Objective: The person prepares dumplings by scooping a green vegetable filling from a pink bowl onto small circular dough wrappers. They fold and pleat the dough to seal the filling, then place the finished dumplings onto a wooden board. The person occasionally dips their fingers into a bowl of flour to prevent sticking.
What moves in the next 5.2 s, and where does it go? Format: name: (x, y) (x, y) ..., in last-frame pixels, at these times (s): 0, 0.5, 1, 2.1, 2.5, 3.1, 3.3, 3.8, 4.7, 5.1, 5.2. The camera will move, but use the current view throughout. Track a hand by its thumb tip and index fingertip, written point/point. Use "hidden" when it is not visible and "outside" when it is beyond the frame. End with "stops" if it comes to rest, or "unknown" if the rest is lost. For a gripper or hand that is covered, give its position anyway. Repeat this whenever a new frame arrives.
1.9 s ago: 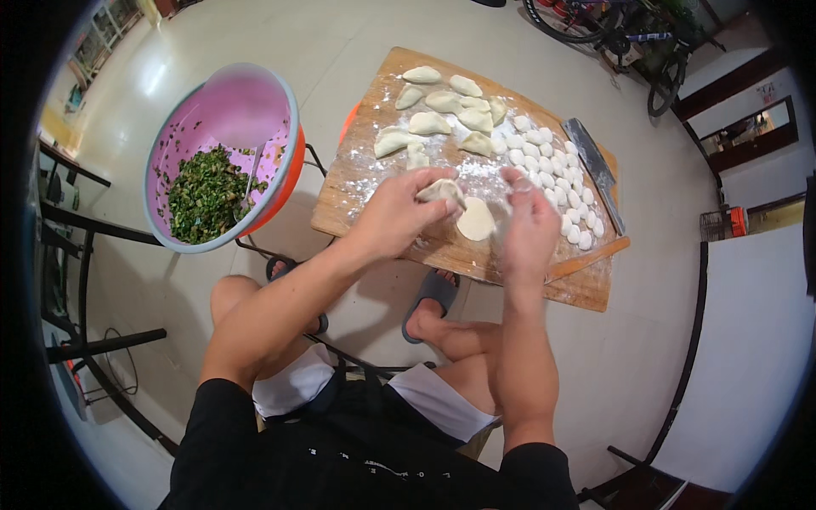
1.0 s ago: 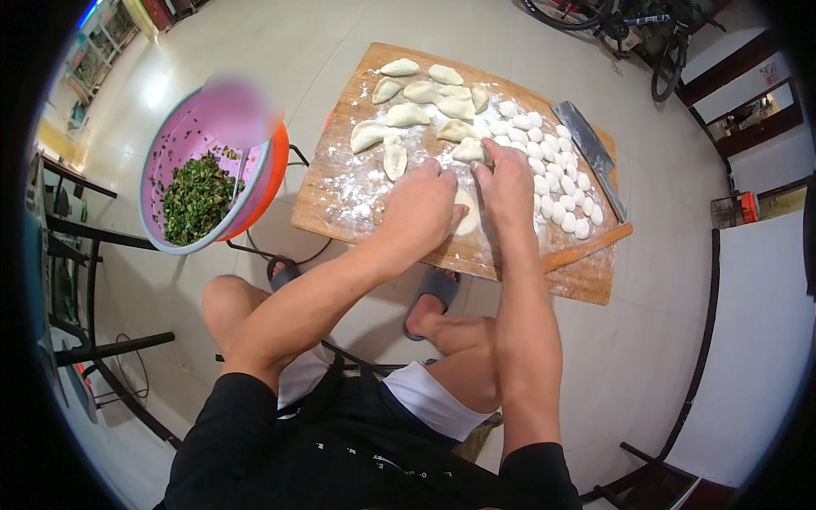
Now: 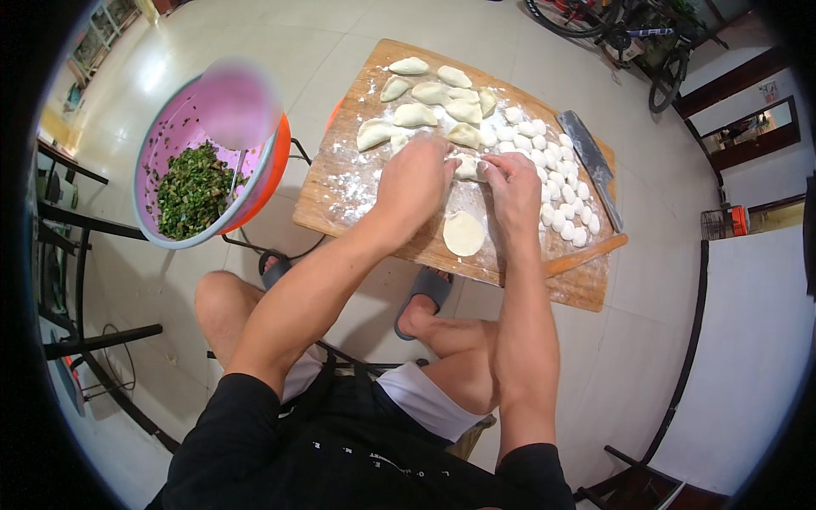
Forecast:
folded dumpling: (467, 166) (472, 169) (463, 137) stops
round dough wrapper: (463, 233) (463, 233) (463, 233) (446, 173) (452, 176) (368, 247) (380, 319) (361, 305) (273, 250) stops
metal spoon: (237, 176) (237, 176) (237, 176) (237, 176) (237, 176) (237, 176) (237, 176) (246, 183) (211, 136) (220, 165) (219, 163)
left hand: (455, 164)/(444, 156) (460, 159)/(455, 154) (459, 218)/(450, 212) (423, 145)/(432, 136) (440, 164)/(444, 148) (379, 243)/(399, 238) (387, 308)/(404, 313) (366, 300)/(381, 312) (283, 236)/(315, 237) stops
right hand: (485, 170)/(487, 160) (488, 162)/(488, 151) (516, 188)/(519, 189) (465, 166)/(489, 146) (481, 164)/(474, 160) (351, 147)/(355, 143) (254, 140)/(246, 134) (252, 145)/(251, 147) (239, 121)/(239, 119) (240, 158)/(240, 154) (239, 161)/(238, 156)

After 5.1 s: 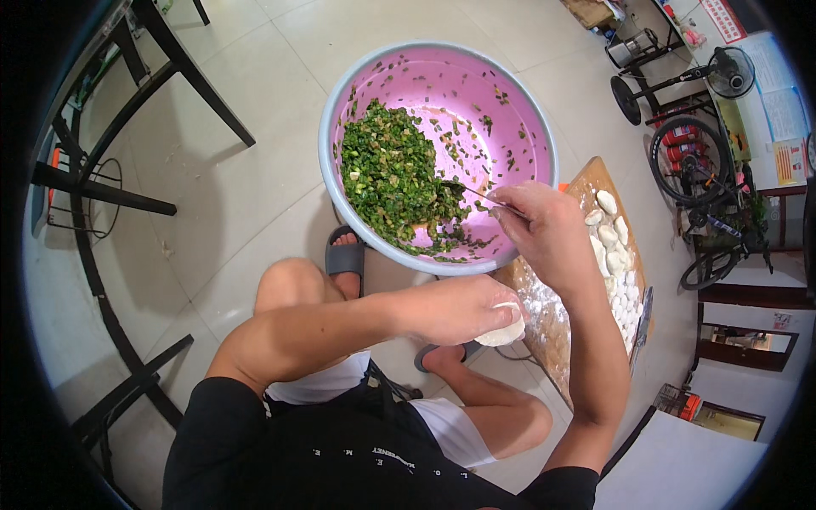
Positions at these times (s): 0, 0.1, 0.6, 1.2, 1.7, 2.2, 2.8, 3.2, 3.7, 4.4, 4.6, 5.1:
round dough wrapper: (501, 325) (502, 326) (502, 328) (500, 330) (501, 325) (493, 234) (495, 218) (500, 226) (498, 231) (504, 239) stops
metal spoon: (481, 196) (480, 193) (468, 238) (447, 234) (448, 204) (573, 191) (539, 259) (554, 269) (579, 264) (571, 271) (584, 271) (582, 273)
left hand: (513, 316)/(518, 323) (514, 315)/(520, 323) (509, 318)/(516, 322) (511, 319)/(519, 314) (507, 320)/(519, 325) (471, 192)/(522, 206) (456, 160)/(524, 184) (463, 162)/(531, 194) (467, 163)/(537, 201) (468, 166)/(535, 206) (467, 165)/(539, 208) (473, 167)/(540, 211)
right hand: (507, 212)/(505, 204) (504, 212)/(501, 203) (493, 253)/(491, 241) (479, 239)/(476, 236) (497, 181)/(483, 190) (628, 198)/(610, 199) (548, 311)/(557, 298) (558, 327)/(561, 322) (645, 291)/(624, 286) (632, 279)/(623, 277) (659, 297)/(635, 290) (647, 302)/(632, 293)

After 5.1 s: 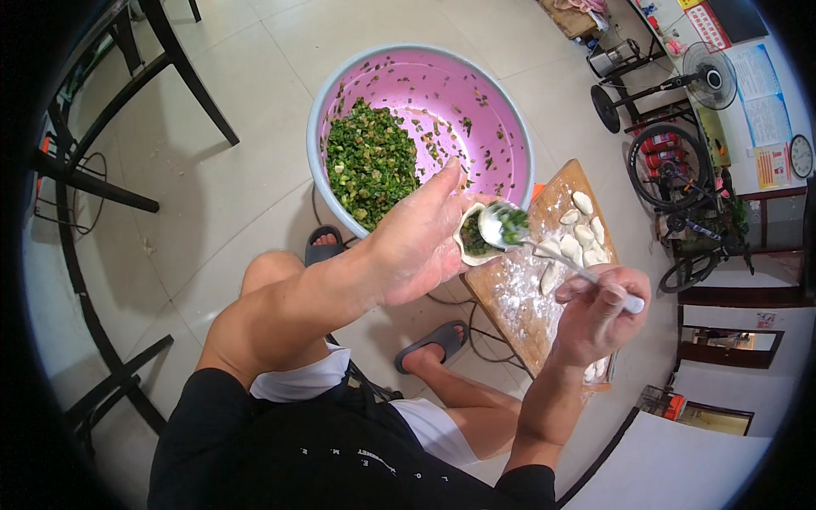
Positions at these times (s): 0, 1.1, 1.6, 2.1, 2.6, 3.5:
round dough wrapper: (478, 233) (479, 217) (483, 239) (483, 252) (487, 249) (464, 203)
metal spoon: (558, 259) (538, 267) (573, 264) (548, 265) (548, 268) (565, 234)
left hand: (454, 161)/(517, 204) (441, 158)/(505, 181) (459, 164)/(523, 207) (464, 173)/(520, 233) (461, 167)/(525, 224) (419, 134)/(485, 162)
right hand: (624, 285)/(609, 279) (597, 304)/(588, 301) (621, 296)/(618, 294) (602, 283)/(601, 280) (611, 292)/(605, 286) (609, 268)/(610, 255)

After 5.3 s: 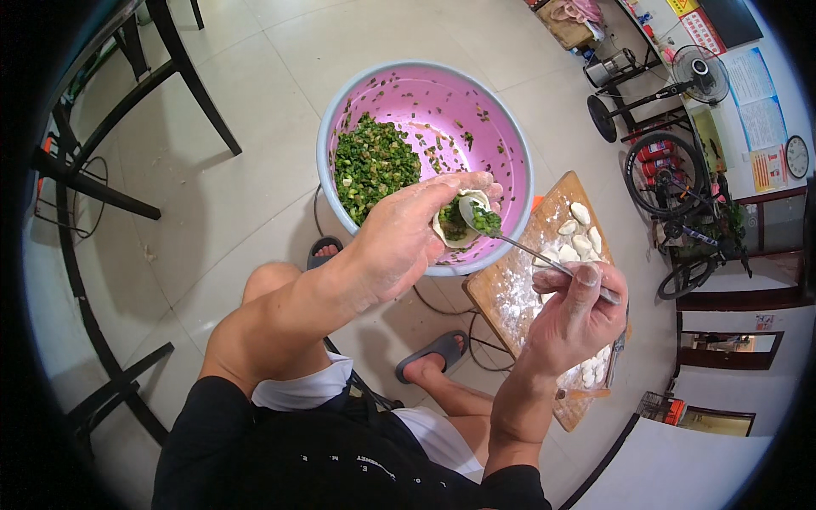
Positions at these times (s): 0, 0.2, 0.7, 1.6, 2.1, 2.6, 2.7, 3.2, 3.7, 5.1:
round dough wrapper: (459, 219) (461, 226) (434, 186) (529, 319) (548, 351) (548, 355) (547, 350) (538, 350) (530, 337) (524, 348)
metal spoon: (532, 252) (523, 262) (498, 261) (461, 259) stops
left hand: (447, 181)/(488, 180) (451, 187)/(489, 190) (413, 147)/(457, 149) (531, 300)/(554, 291) (551, 372)/(574, 327) (542, 375)/(569, 329) (541, 369)/(570, 320) (535, 367)/(569, 328) (528, 351)/(546, 317) (527, 349)/(533, 338)
right hand: (583, 267)/(583, 267) (569, 271)/(569, 274) (497, 258)/(500, 250) (516, 346)/(523, 350) (547, 354)/(560, 350) (556, 367)/(572, 353) (562, 373)/(577, 348) (542, 365)/(553, 350) (531, 352)/(546, 343) (521, 357)/(531, 348)

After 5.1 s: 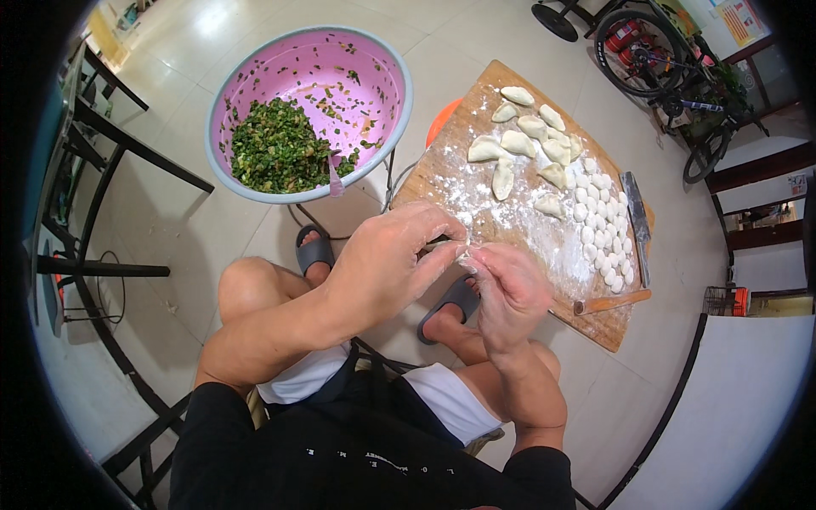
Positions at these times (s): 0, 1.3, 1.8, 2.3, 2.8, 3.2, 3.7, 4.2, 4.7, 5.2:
round dough wrapper: (456, 250) (451, 255) (455, 246) (457, 251) (468, 257) (464, 259) (453, 257) (453, 264) (459, 263) (469, 261)
left hand: (452, 249)/(454, 233) (440, 251)/(453, 235) (448, 268)/(461, 219) (448, 270)/(470, 214) (456, 272)/(471, 230) (457, 266)/(470, 233) (451, 272)/(461, 235) (447, 279)/(462, 234) (448, 279)/(462, 227) (455, 257)/(460, 247)

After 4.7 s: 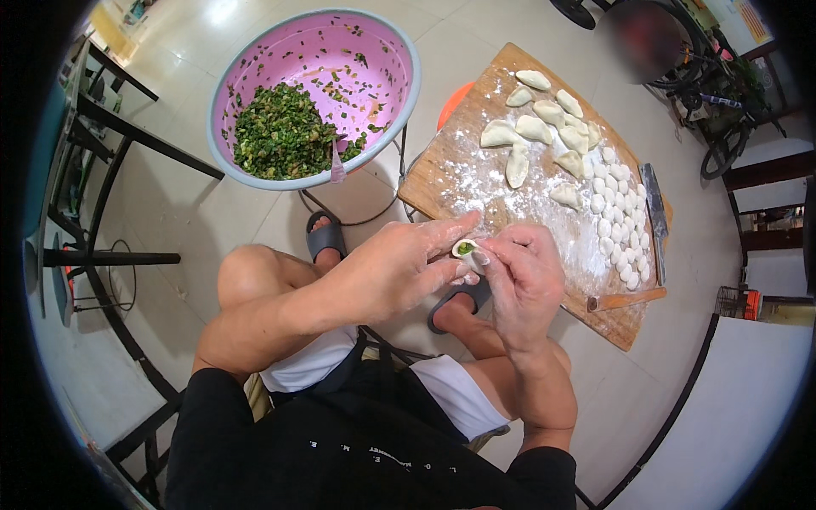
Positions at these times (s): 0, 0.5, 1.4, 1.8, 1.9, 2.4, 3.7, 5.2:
round dough wrapper: (468, 254) (479, 253) (477, 257) (490, 237) (491, 230) (492, 234) (508, 259) (490, 248)
left hand: (456, 271)/(473, 216) (464, 249)/(469, 237) (460, 254)/(469, 234) (469, 224)/(480, 219) (469, 217)/(482, 216) (474, 225)/(482, 201) (509, 264)/(531, 249) (500, 217)/(516, 233)
right hand: (482, 256)/(484, 241) (486, 254)/(490, 239) (483, 253)/(482, 241) (519, 237)/(513, 207) (525, 236)/(504, 202) (521, 236)/(498, 199) (504, 274)/(511, 233) (504, 234)/(510, 208)

